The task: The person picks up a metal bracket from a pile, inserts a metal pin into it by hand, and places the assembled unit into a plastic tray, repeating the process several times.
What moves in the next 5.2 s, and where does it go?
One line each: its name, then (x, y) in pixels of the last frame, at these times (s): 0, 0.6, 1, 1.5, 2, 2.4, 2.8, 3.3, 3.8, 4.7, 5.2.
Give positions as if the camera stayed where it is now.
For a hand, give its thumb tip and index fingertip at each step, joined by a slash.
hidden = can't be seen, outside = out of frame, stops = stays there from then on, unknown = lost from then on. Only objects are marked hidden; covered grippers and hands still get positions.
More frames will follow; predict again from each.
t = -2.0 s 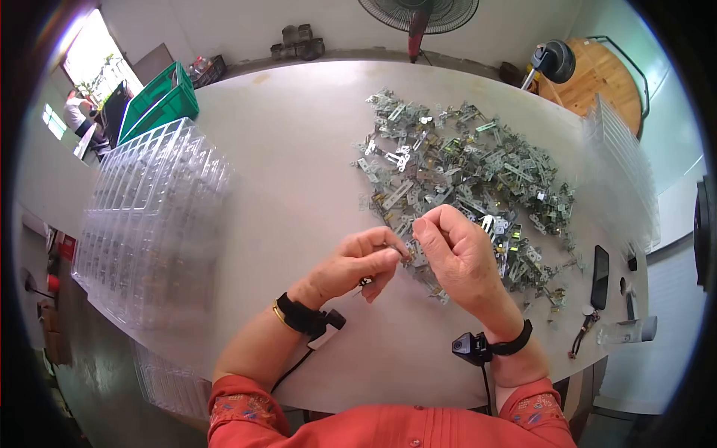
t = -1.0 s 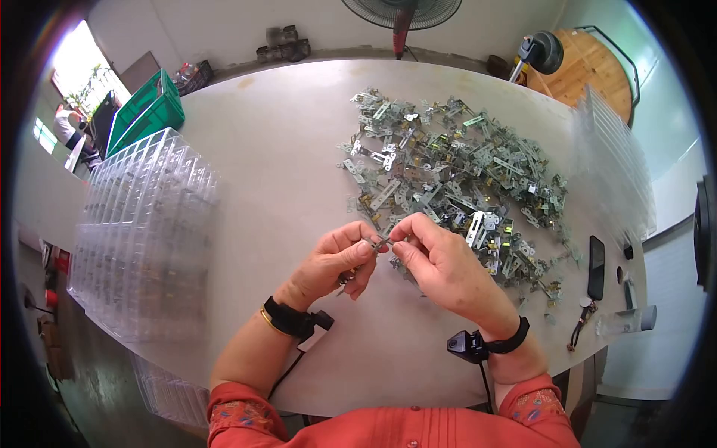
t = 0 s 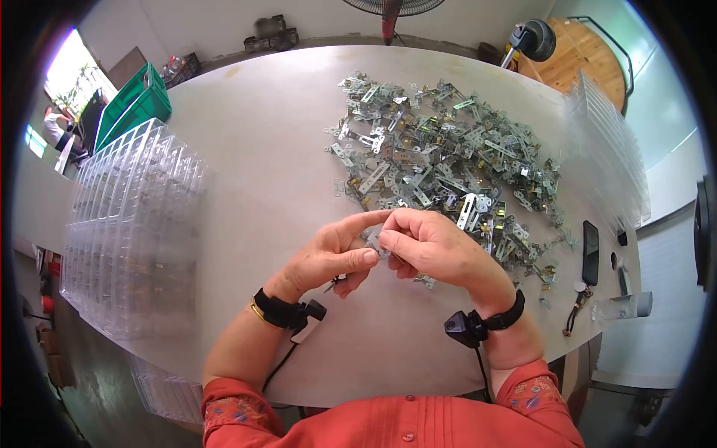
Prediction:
metal hinge bracket: (361, 258) (352, 252) (352, 243) (355, 201) (349, 228) (351, 232) (355, 224) (362, 230) (371, 230) (353, 227) (360, 234)
thin metal pin: hidden hidden hidden hidden (376, 209) (353, 226) (357, 221) (358, 226) (385, 200) (374, 220) (371, 224)
left hand: (379, 251)/(388, 218) (365, 227)/(385, 212) (346, 210)/(388, 226) (336, 206)/(357, 174) (342, 204)/(362, 215) (355, 213)/(372, 209) (351, 221)/(367, 199) (362, 231)/(377, 204) (366, 232)/(377, 203) (352, 224)/(354, 177) (352, 234)/(355, 175)
right hand: (383, 232)/(387, 246) (389, 233)/(391, 224) (388, 224)/(392, 219) (409, 186)/(406, 187) (388, 216)/(387, 209) (374, 232)/(374, 227) (376, 230)/(377, 221) (370, 241)/(374, 227) (392, 215)/(394, 215) (387, 228)/(393, 227) (387, 228)/(389, 229)

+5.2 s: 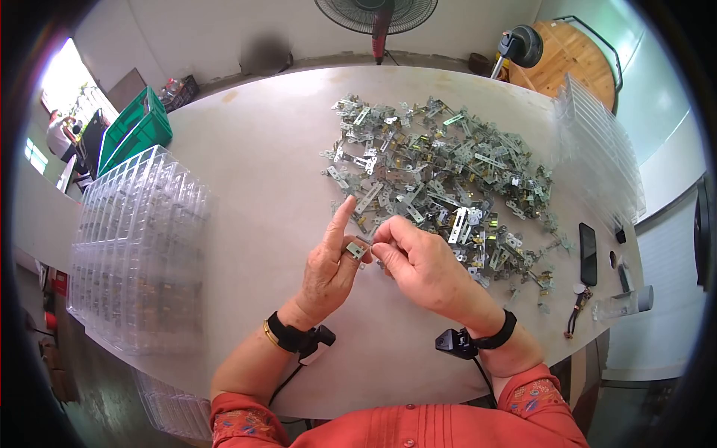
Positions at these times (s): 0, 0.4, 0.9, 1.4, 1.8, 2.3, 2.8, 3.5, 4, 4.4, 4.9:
metal hinge bracket: (356, 252) (363, 259) (367, 261) (359, 254) (359, 251) (357, 229) (371, 235) (372, 225) (358, 209) (313, 200) (318, 205)
thin metal pin: (365, 243) (362, 241) (371, 234) (363, 245) (360, 245) (382, 218) (403, 198) (370, 238) (372, 231) (329, 322) (327, 328)
left hand: (349, 253)/(348, 197) (357, 261)/(354, 202) (358, 261)/(350, 202) (351, 255)/(347, 203) (356, 252)/(356, 217) (353, 243)/(339, 209) (355, 237)/(367, 235) (361, 243)/(355, 232) (351, 234)/(342, 226) (310, 208)/(308, 209) (316, 211)/(315, 214)
right hand: (380, 246)/(382, 246) (374, 251)/(372, 249) (382, 239)/(385, 235) (376, 254)/(377, 251) (374, 255)/(376, 249) (393, 227)/(395, 220) (415, 202)/(416, 199) (387, 239)/(391, 237) (384, 240)/(387, 237) (342, 318)/(345, 320) (337, 323)/(343, 329)

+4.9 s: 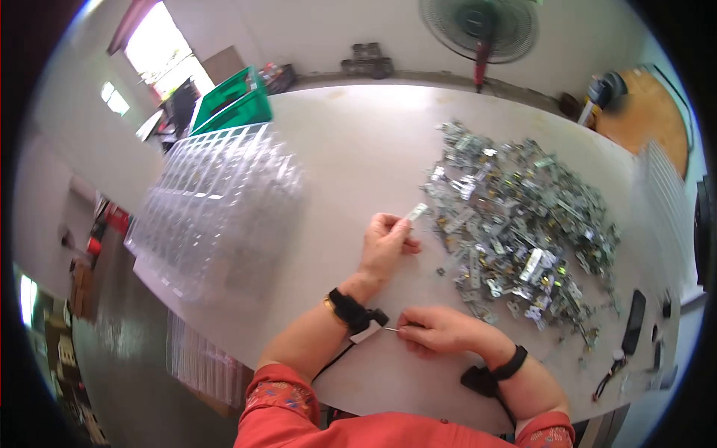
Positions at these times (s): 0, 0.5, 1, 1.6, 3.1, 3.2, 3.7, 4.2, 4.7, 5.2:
metal hinge bracket: (412, 216) (414, 221) (415, 218) (393, 219) (214, 180) (212, 182) hidden hidden hidden hidden
thin metal pin: (391, 329) (395, 329) (394, 328) (397, 328) (398, 327) (398, 327) (399, 342) (393, 391) (392, 382) (393, 381)
left hand: (409, 221)/(407, 223) (412, 227)/(400, 228) (407, 222)/(396, 225) (378, 238)/(370, 239) (214, 170)/(207, 173) (215, 168)/(208, 172) (415, 314)/(406, 299) (431, 241)/(434, 236) (450, 260)/(440, 255) (448, 265)/(438, 265)
right hand: (402, 327)/(405, 334) (408, 332)/(409, 337) (405, 333)/(407, 337) (406, 332)/(407, 336) (407, 332)/(408, 336) (408, 331)/(408, 335) (408, 344)/(407, 343) (403, 389)/(408, 391) (402, 381)/(407, 384) (402, 380)/(406, 384)

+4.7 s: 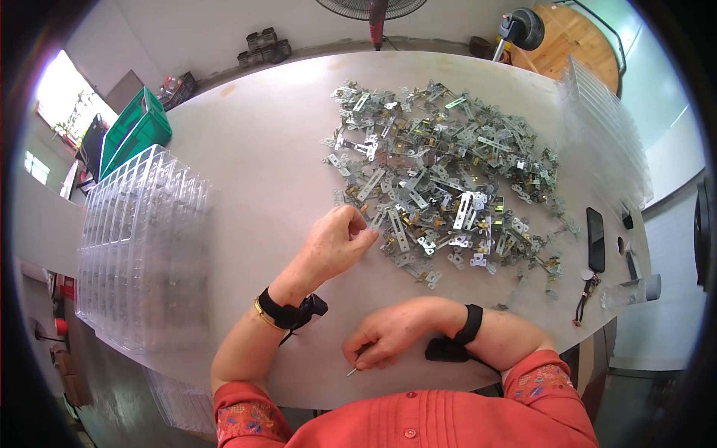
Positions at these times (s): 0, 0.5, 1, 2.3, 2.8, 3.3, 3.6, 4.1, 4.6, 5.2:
thin metal pin: (352, 372) (352, 371) hidden (353, 369) (353, 364) (349, 359) (342, 354) stops
metal hinge bracket: (376, 222) (366, 221) (355, 222) (362, 237) (333, 228) (334, 239) (329, 240) (332, 239) stops
left hand: (370, 229)/(359, 227) (369, 235)/(360, 237) (358, 216)/(355, 221) (361, 245)/(349, 244) (331, 222)/(337, 235) (330, 232)/(340, 247) (323, 219)/(336, 241) (324, 221)/(338, 241) (328, 220)/(340, 240) (330, 219)/(343, 240)

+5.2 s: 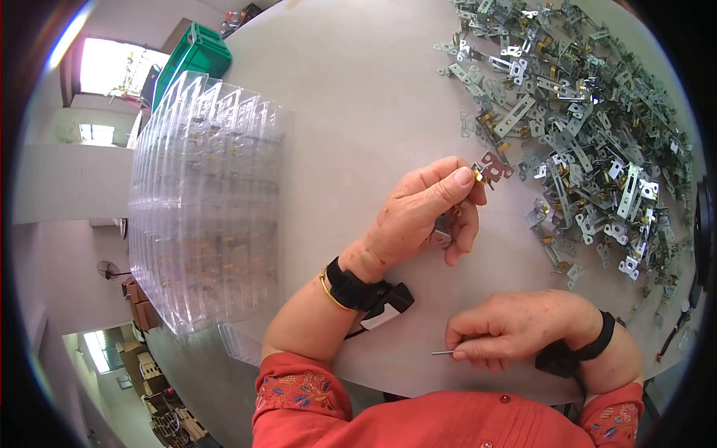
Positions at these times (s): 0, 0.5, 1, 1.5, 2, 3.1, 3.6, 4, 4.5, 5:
thin metal pin: (443, 353) (442, 353) (443, 354) (438, 356) (501, 211) (511, 189) (507, 199) (508, 201) (497, 221) (504, 220)
metal hinge bracket: (468, 193) (469, 193) (471, 193) (462, 182) (455, 189) (475, 198) (468, 192) (471, 193) (483, 210) (493, 219)
right hand: (459, 355)/(465, 358) (459, 356)/(465, 358) (460, 357)/(466, 358) (452, 362)/(458, 361) (512, 237)/(508, 236) (521, 211)/(524, 213) (516, 222)/(518, 222) (517, 224)/(521, 216) (509, 228)/(512, 198) (512, 223)/(519, 226)

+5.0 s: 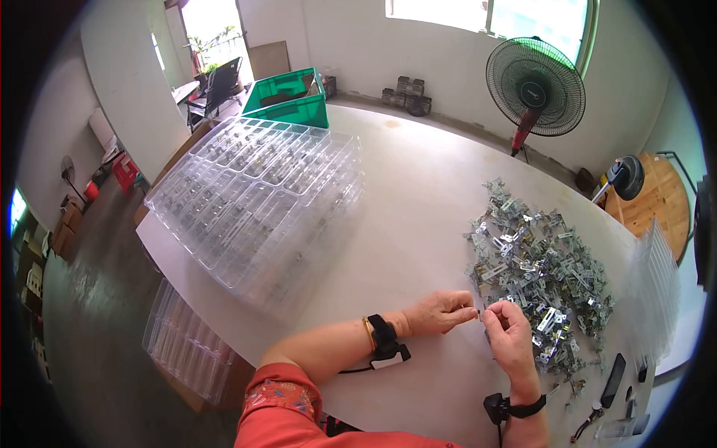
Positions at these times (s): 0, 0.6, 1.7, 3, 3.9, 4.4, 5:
thin metal pin: (482, 312) (494, 297) (488, 301) hidden (490, 302) (473, 307) (474, 309)
metal hinge bracket: (475, 312) (466, 292) (472, 304) (476, 305) (458, 303) (464, 306) (467, 309)
left hand: (476, 312)/(466, 317) (467, 281)/(465, 299) (472, 295)/(466, 309) (472, 290)/(480, 315) (467, 287)/(474, 298) (463, 304)/(479, 297) (463, 307)/(482, 298)
right hand: (486, 314)/(488, 317) (497, 305)/(495, 308) (493, 309)/(492, 308) (501, 312)/(502, 310) (491, 312)/(487, 316) (478, 317)/(478, 318) (479, 318)/(482, 308)

